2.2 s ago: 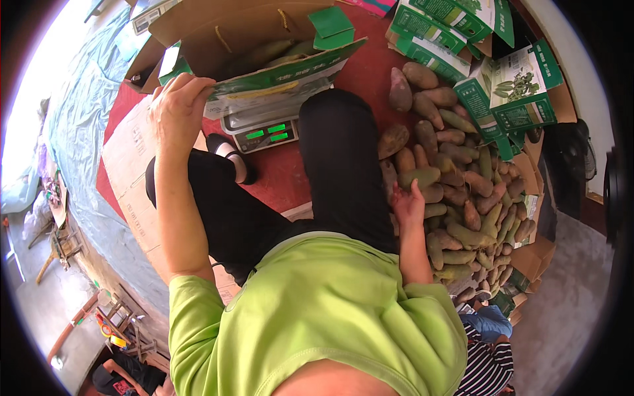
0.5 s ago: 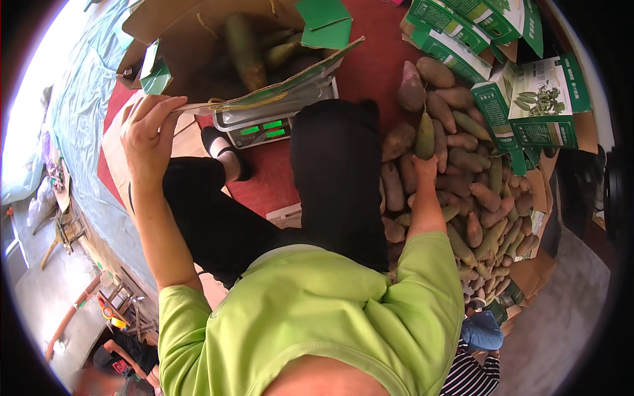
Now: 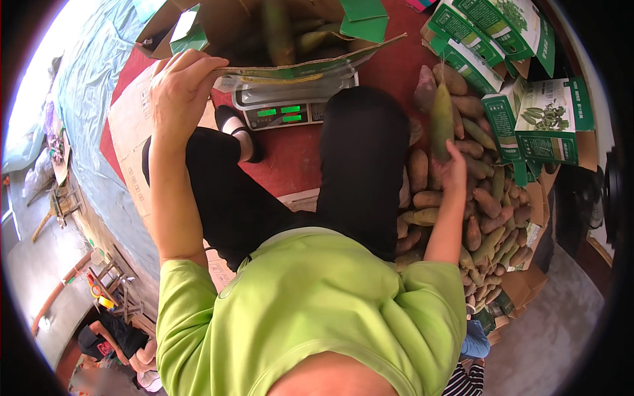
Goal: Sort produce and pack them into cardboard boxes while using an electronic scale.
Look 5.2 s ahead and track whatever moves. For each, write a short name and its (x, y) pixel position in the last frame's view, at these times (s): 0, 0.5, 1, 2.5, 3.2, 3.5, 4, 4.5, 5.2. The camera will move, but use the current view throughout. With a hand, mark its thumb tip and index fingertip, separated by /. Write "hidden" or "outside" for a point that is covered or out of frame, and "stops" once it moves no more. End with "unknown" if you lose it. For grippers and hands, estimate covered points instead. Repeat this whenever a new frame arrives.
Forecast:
green and white cardboard produce box: (277, 40) (277, 40) (277, 40) (277, 40) (277, 40) (278, 23) (267, 20) (119, 104) (180, 260)
green radish with a thin root: (442, 121) outside (265, 11) (284, 42) (284, 42) (284, 42) (281, 46) (163, 96) (199, 244)
left hand: (218, 68)/(221, 61) (219, 71)/(224, 63) (218, 68)/(223, 63) (222, 60)/(216, 47) (145, 37)/(156, 45) (174, 28)/(184, 37) (154, 44)/(178, 45) (90, 151)/(108, 139) (149, 268)/(157, 263)
right hand: (448, 142)/(444, 138) (397, 0)/outside outside/(301, 5) (403, 196)/(401, 195) (418, 51)/(413, 45) (384, 24)/(375, 21) (373, 14)/(364, 14) (209, 10)/(219, 2) (196, 215)/(193, 212)

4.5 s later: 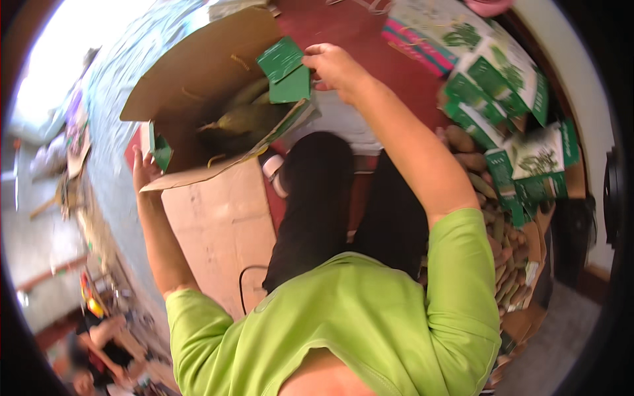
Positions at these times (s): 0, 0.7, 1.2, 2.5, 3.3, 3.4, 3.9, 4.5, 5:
green and white cardboard produce box: (220, 109) (210, 280) (186, 270) stops
green and white cardboard produce box: (540, 161) (540, 161) (540, 161) (551, 163) (553, 196) (553, 207) (519, 141) (343, 86) (351, 89)
green radish with a thin root: (246, 119) (220, 271) hidden hidden hidden hidden hidden hidden hidden
left hand: (135, 149)/(156, 144) (157, 286)/(166, 283) (109, 238)/(109, 232) (330, 149)/(331, 136) (332, 152)/(330, 138) (333, 149)/(332, 135) (330, 126)/(332, 101) (284, 78)/(246, 49) (293, 105)/(289, 96)
right hand: (301, 57)/(304, 52) (232, 240)/(227, 237) (234, 143)/(226, 137) (553, 161)/(560, 163) (571, 227)/(574, 225) (578, 234)/(580, 231) (557, 143)/(556, 138) (436, 103)/(429, 105) (430, 118)/(424, 118)

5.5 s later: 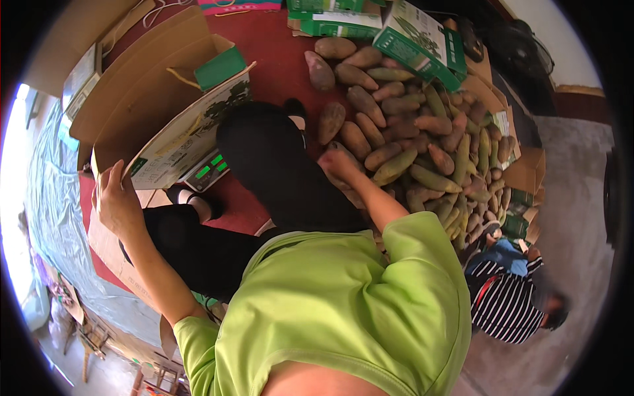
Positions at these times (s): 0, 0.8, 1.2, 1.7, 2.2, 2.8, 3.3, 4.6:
slender curved green radish: (394, 166) (397, 167) (383, 147) (218, 48) hidden hidden hidden hidden
thick green radish: hidden hidden hidden hidden hidden (418, 206) (418, 206) (185, 50)
left hand: (122, 172)/(121, 165) (143, 177)/(146, 148) (145, 175)/(146, 151) (147, 173)/(148, 151) (146, 176)/(150, 152) (140, 180)/(144, 152) (137, 179)/(142, 152) (147, 179)/(150, 152)
right hand: (323, 161)/(322, 160) (384, 164)/(388, 171) (385, 144)/(382, 147) (256, 46)/(255, 31) (197, 94)/(197, 88) (329, 110)/(328, 104) (392, 189)/(395, 179) (246, 28)/outside

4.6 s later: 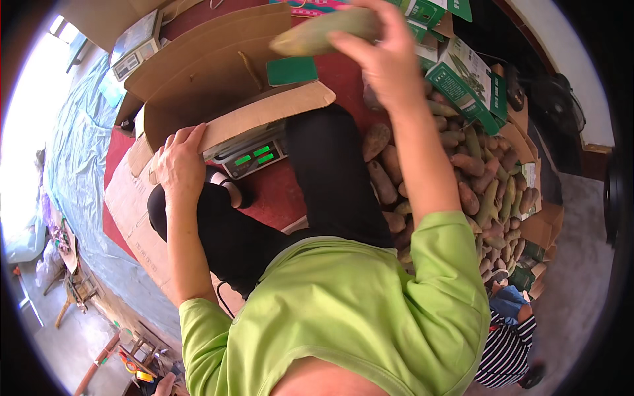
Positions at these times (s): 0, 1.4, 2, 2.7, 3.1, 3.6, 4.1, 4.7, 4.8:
tapered green radish: hidden (458, 219) (441, 193) (394, 46) (251, 45) (269, 86) stops
stout green radish: hidden hidden hidden hidden hidden (437, 209) (437, 209) (424, 194) (430, 175)
right hand: (337, 33)/(349, 4) (436, 208)/(440, 198) (430, 193)/(434, 181) (415, 50)/(430, 28) (263, 31)/(271, 13) (369, 116)/(371, 109) (396, 199)/(397, 190) (416, 191)/(421, 179) (418, 179)/(427, 166)

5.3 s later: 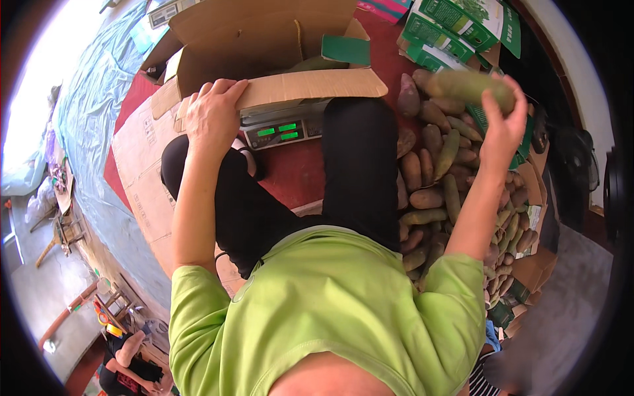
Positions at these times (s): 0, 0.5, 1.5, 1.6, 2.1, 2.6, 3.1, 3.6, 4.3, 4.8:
stout green radish: (473, 89) (286, 47) hidden hidden hidden hidden hidden hidden hidden hidden
long green radish: hidden hidden hidden hidden (445, 240) (461, 187) (388, 38) (283, 59) stops
dark green radish: (461, 254) (461, 254) (461, 254) (461, 254) (461, 254) (461, 254) (461, 254) (461, 254) (461, 254) (449, 241)
left hand: (232, 101)/(246, 81) (235, 99)/(249, 81) (222, 99)/(241, 77) (221, 98)/(241, 77) (218, 99)/(240, 78) (230, 100)/(247, 79) (230, 101)/(246, 80) (225, 100)/(242, 78) (218, 95)/(240, 74) (225, 96)/(246, 76)
right hand: (489, 92)/(503, 80) (276, 23)/outside (459, 199)/(465, 197) (457, 221)/(465, 219) (440, 247)/(455, 236) (460, 184)/(475, 173) (423, 26)/(451, 11) (404, 71)/(409, 64) (436, 244)/(446, 241) (429, 256)/(443, 245)

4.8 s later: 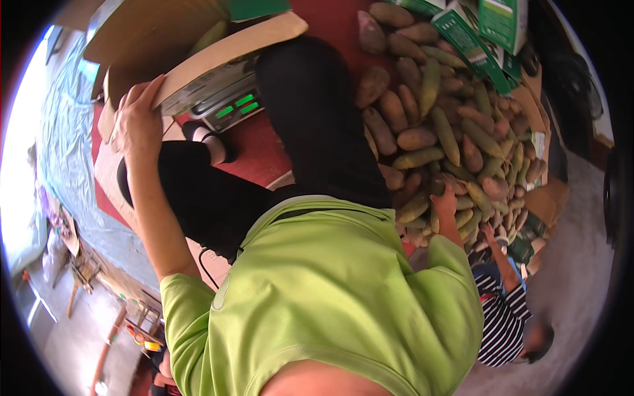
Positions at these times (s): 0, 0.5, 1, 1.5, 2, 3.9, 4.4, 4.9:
dark green radish: (438, 188) (420, 88) hidden hidden hidden hidden hidden hidden
left hand: (150, 103)/(162, 75) (154, 105)/(161, 77) (157, 102)/(161, 81) (151, 98)/(152, 81) (150, 94)/(150, 76) (157, 98)/(152, 84) (152, 96)/(149, 81) (145, 97)/(144, 82)
right hand: (431, 197)/(445, 182) (429, 97)/(443, 76) unknown

